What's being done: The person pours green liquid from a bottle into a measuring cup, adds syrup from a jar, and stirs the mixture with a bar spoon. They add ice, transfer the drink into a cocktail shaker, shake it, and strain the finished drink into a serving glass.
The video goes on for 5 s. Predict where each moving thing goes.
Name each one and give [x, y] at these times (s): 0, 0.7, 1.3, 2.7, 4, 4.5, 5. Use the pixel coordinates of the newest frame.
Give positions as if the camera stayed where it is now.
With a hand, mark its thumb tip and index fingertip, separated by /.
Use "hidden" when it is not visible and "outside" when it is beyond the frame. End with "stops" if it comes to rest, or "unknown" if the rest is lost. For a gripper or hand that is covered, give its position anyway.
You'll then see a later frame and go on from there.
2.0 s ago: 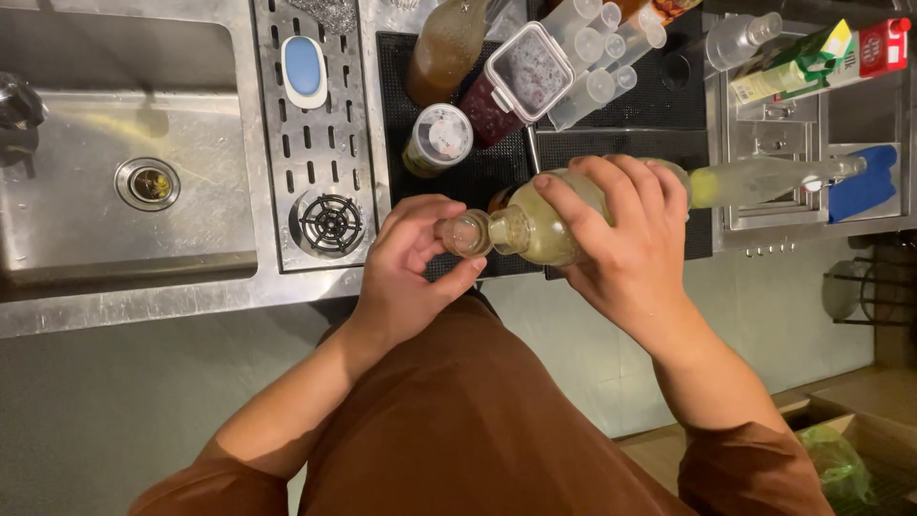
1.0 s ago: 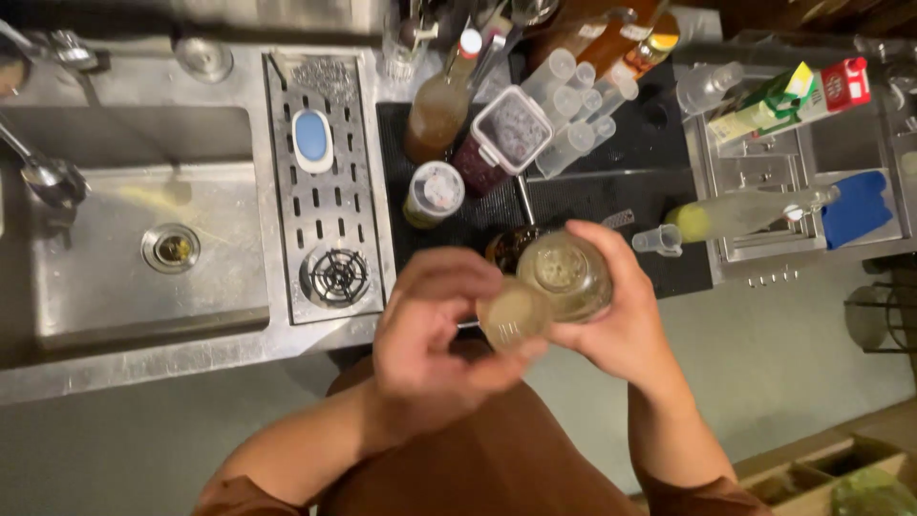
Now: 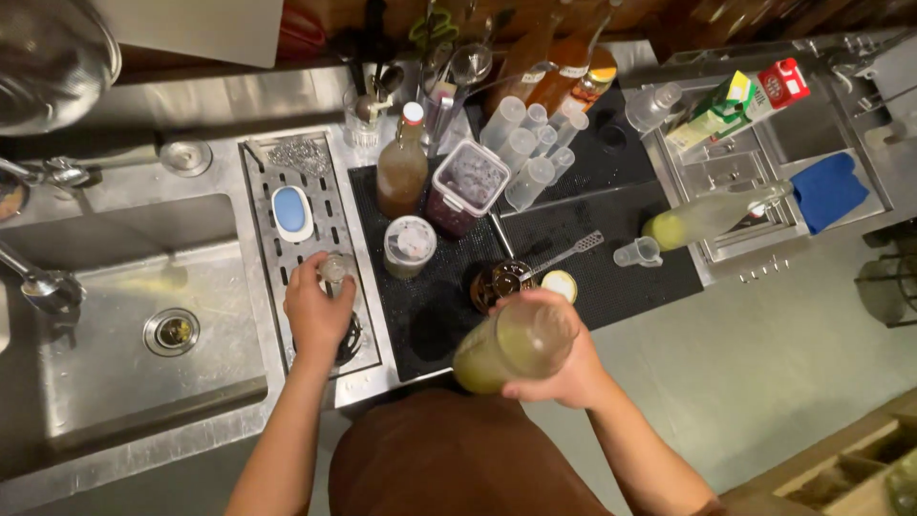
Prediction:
clear cocktail shaker body: [496, 354] [413, 336] [347, 425] [438, 347] [468, 284] [529, 311] [538, 307]
clear domed shaker strainer top: [534, 337] [424, 306] [318, 298] [270, 289] stops
small clear shaker cap: [334, 271] [274, 303] stops
clear serving glass: hidden hidden hidden hidden hidden [337, 382] [446, 361]
left hand: [350, 274]/[324, 252] [452, 384]/[395, 320] [375, 450]/[314, 404] unknown
right hand: [496, 391]/[512, 302] [427, 381]/[426, 267] [346, 333]/[338, 262] [437, 398]/[426, 310] [462, 340]/[476, 252] [492, 352]/[529, 257] [519, 329]/[531, 268]

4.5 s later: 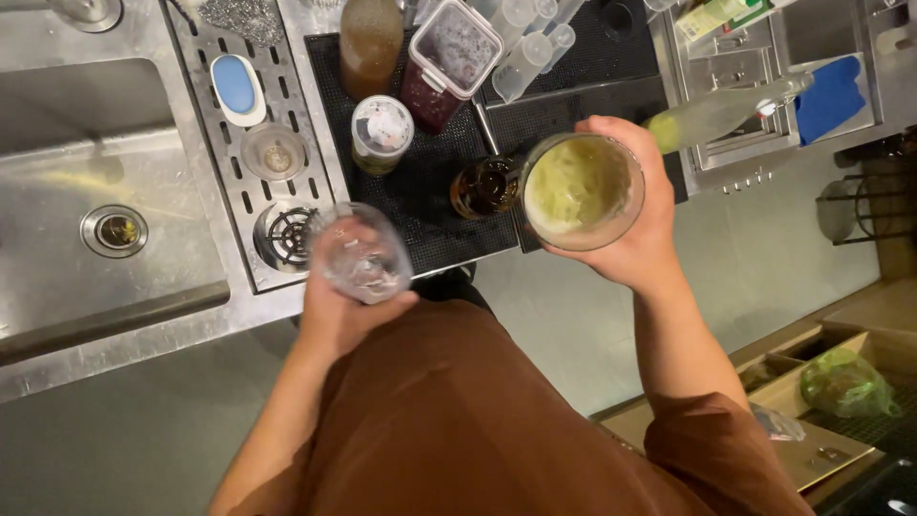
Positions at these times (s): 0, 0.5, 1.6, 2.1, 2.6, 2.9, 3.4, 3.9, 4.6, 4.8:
clear cocktail shaker body: [583, 189] [593, 186] [655, 171] [711, 182] [742, 197] [784, 215] outside [725, 228] [664, 119] [664, 119]
clear serving glass: [360, 255] [476, 239] [510, 238] [547, 240] [586, 246] [618, 253] [759, 264] [731, 258] [754, 204] [798, 186]
left hand: [407, 302]/[354, 218] [480, 279]/[466, 194] [505, 277]/[504, 191] [537, 280]/[543, 195] [568, 285]/[588, 203] [601, 290]/[623, 211] [744, 298]/[765, 227] [738, 282]/[740, 220] [763, 227]/[758, 165] [803, 209]/[798, 149]
right hand: [535, 231]/[593, 125] [562, 208]/[597, 139] [622, 181]/[647, 152] [674, 193]/[697, 172] [685, 215]/[746, 192] [744, 225]/[783, 211] [875, 238]/outside [701, 249]/[740, 196] [679, 190]/[675, 143] [757, 166]/[747, 164]

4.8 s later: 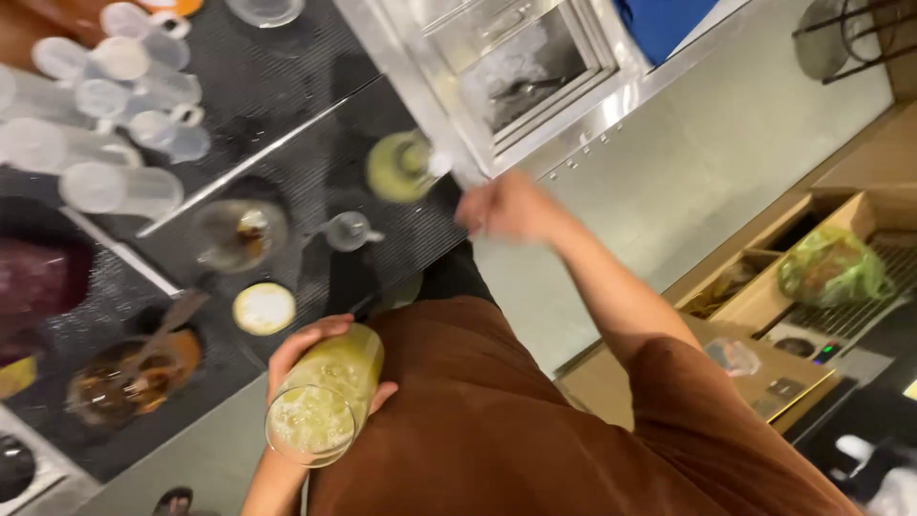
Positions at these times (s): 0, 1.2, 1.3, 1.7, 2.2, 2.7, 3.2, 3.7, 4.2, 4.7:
clear serving glass: [324, 393] [519, 203] [522, 183] [556, 116] [575, 107] [512, 225] [502, 230] [551, 149] [568, 190] [378, 401]
metal ice scoop: [521, 90] [506, 100] [533, 100] [644, 67] [684, 54] [506, 105] [501, 110] [634, 98] [595, 83] [524, 129]
sliding steel ice bin lid: [487, 20] [487, 20] [487, 20] [487, 20] [487, 20] [487, 20] [487, 20] [487, 20] [487, 20] [499, 56]
left hand: [392, 384]/[316, 335] [533, 208]/[505, 165] [537, 194]/[506, 148] [567, 140]/[536, 88] [590, 125]/[555, 71] [540, 227]/[495, 188] [514, 234]/[483, 197] [568, 176]/[533, 123] [565, 214]/[549, 159] [420, 363]/[353, 373]
right hand: [478, 218]/[464, 216] [528, 80]/[530, 82] [555, 76]/[560, 81] [689, 24]/[708, 25] [747, 15]/[763, 20] [538, 89]/[536, 92] [523, 90]/[524, 89] [683, 55]/[683, 53] [621, 79]/[616, 80] [516, 78]/[512, 55]

